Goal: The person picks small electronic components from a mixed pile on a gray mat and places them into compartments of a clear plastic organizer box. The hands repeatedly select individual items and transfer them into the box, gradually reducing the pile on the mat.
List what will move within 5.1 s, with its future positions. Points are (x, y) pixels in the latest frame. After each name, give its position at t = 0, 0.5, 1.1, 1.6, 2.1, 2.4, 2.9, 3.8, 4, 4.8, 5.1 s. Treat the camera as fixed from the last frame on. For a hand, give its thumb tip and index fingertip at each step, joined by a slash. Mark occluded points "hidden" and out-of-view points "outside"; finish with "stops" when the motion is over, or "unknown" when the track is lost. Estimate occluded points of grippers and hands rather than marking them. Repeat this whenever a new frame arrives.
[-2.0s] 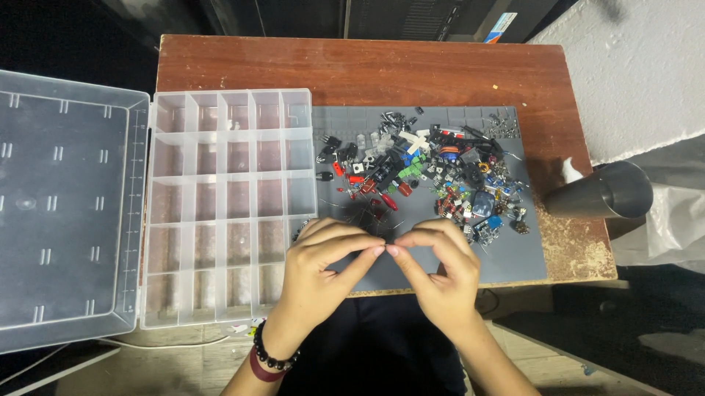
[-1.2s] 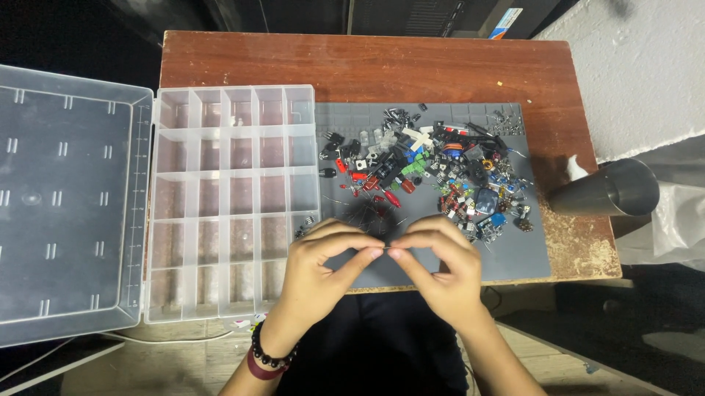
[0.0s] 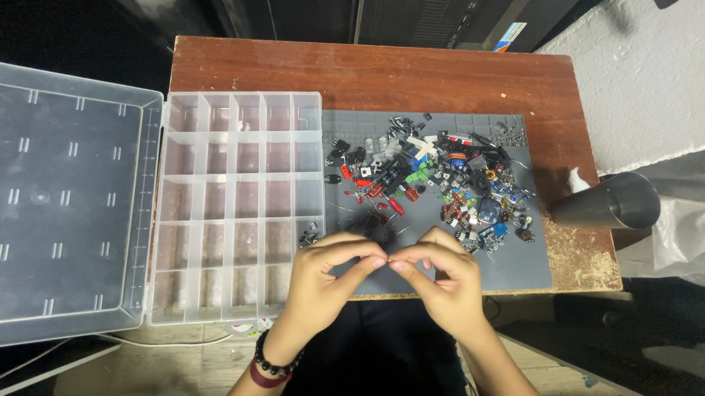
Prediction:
small resistor with wire leads: (388, 260) (383, 249) (384, 254) (375, 253) (335, 271) hidden hidden hidden hidden hidden hidden
left hand: (382, 258)/(385, 260) (380, 254)/(383, 248) (376, 252)/(382, 253) (361, 253)/(370, 251) (303, 251)/(306, 246) (288, 254)/(291, 251) (293, 256)/(296, 250) (340, 249)/(342, 246) (344, 247)/(347, 246) (342, 232)/(347, 230) (350, 232)/(352, 221)
right hand: (393, 263)/(392, 259) (389, 254)/(387, 248) (394, 255)/(388, 251) (385, 255)/(381, 255) (343, 281)/(346, 278) (315, 286)/(315, 283) (349, 248)/(348, 240) (359, 227)/(362, 225) (365, 230)/(365, 229) (366, 235)/(363, 225) (367, 227)/(366, 223)

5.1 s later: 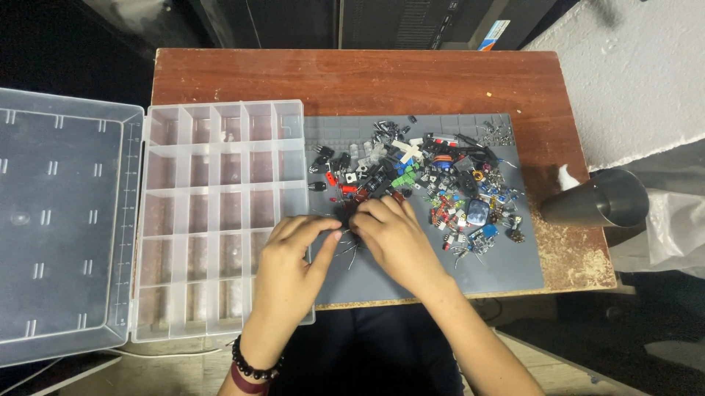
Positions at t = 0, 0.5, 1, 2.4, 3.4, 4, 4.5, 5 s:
small resistor with wire leads: (348, 229) (367, 228) (376, 234) (380, 245) (384, 252) (387, 255) (387, 252) (386, 249)
left hand: (338, 235)/(340, 225) (355, 230)/(366, 224) (368, 239)/(371, 233) (372, 249)/(375, 251) (378, 255)/(379, 255) (373, 256)/(375, 254) stops
right hand: (358, 230)/(356, 226) (372, 229)/(365, 228) (387, 235)/(379, 230) (386, 248)/(384, 245) (386, 258)/(389, 249) (398, 255)/(398, 253) (391, 251)/(396, 255) (389, 251)/(389, 251)

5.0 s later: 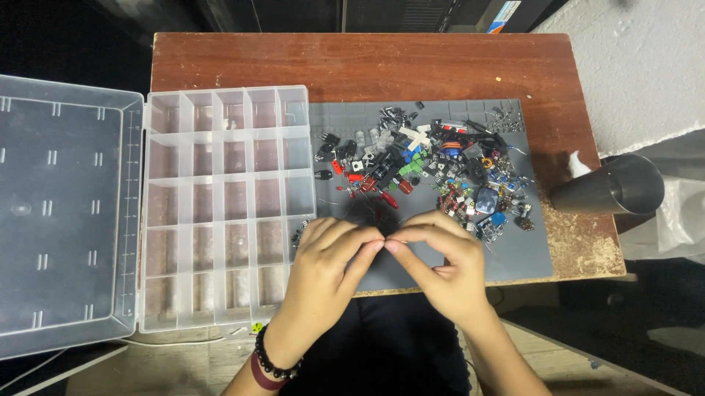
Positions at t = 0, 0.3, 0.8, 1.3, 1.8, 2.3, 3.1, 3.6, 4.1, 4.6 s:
small resistor with wire leads: (387, 240) (390, 237) (387, 245) (388, 244) (383, 242) (382, 244) (383, 249) (373, 251) (368, 249) (369, 258)
left hand: (378, 245)/(377, 241) (377, 243)/(377, 241) (384, 258)/(388, 245) (381, 250)/(383, 244) (374, 246)/(375, 244) (370, 248)/(374, 244) (372, 248)/(375, 246) (361, 248)/(362, 250) (361, 261)/(358, 239) (365, 259)/(364, 257)
right hand: (390, 242)/(390, 242) (402, 237)/(401, 239) (392, 249)/(394, 243) (391, 246)/(393, 244) (389, 244)/(391, 242) (386, 246)/(386, 245) (392, 249)/(389, 247) (380, 253)/(379, 251) (377, 252)/(379, 250) (376, 257)/(374, 255)

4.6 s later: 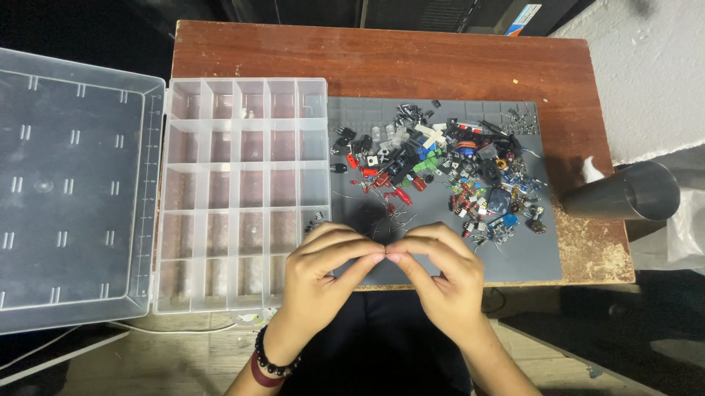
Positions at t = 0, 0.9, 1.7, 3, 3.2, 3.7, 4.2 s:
small resistor with wire leads: (386, 253) (313, 272) hidden hidden hidden hidden hidden
small resistor with wire leads: hidden hidden hidden (401, 218) (397, 220) (407, 225) (404, 235)
left hand: (381, 254)/(381, 252) (279, 250)/(279, 248) (322, 242)/(324, 245) (366, 233)/(366, 231) (365, 229)/(362, 225) (390, 234)/(387, 222) (397, 243)/(399, 238)
right hand: (393, 252)/(390, 250) (322, 273)/(331, 279) (364, 260)/(379, 219) (407, 219)/(405, 217) (401, 226)/(402, 220) (420, 219)/(416, 217) (411, 236)/(406, 235)

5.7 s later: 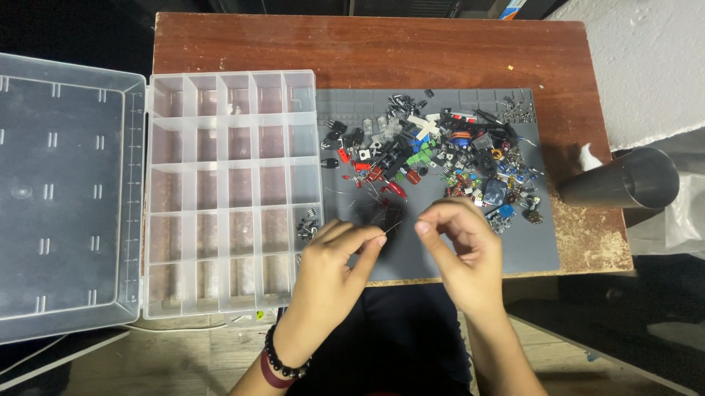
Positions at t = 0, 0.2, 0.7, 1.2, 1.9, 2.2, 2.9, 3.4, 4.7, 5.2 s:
small resistor with wire leads: (390, 230) (389, 235) (394, 235) (392, 238) (414, 229) (389, 235) (381, 240) (383, 228) (395, 254) (373, 247)
left hand: (381, 240)/(383, 240) (385, 242)/(389, 237) (384, 248)/(392, 240) (387, 245)/(390, 241) (384, 247)/(386, 251) (386, 240)/(395, 227) (379, 231)/(382, 232) (365, 222)/(367, 222) (390, 251)/(387, 251) (314, 243)/(312, 241)
right hand: (420, 225)/(421, 223) (388, 243)/(384, 230) (400, 232)/(399, 235) (398, 237)/(394, 233) (426, 221)/(417, 223) (389, 242)/(382, 248) (381, 249)/(378, 247) (396, 238)/(395, 240) (400, 252)/(401, 250) (385, 251)/(387, 251)

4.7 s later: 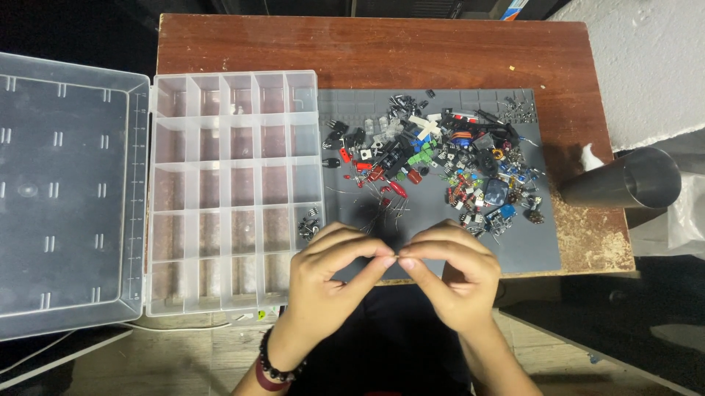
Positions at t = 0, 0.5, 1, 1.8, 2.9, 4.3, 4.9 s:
small resistor with wire leads: (397, 257) (375, 251) (309, 267) hidden hidden hidden hidden
small resistor with wire leads: hidden hidden hidden hidden (371, 228) (374, 225) (383, 244)
left hand: (392, 255)/(389, 255) (316, 246)/(314, 244) (292, 242)/(292, 242) (307, 240)/(307, 238) (349, 237)/(350, 239) (369, 227)/(367, 225) (373, 246)/(375, 245)
right hand: (402, 256)/(403, 254) (386, 254)/(389, 254) (317, 278)/(323, 278) (317, 276)/(319, 273) (378, 230)/(375, 224) (380, 231)/(376, 230) (392, 240)/(389, 242)

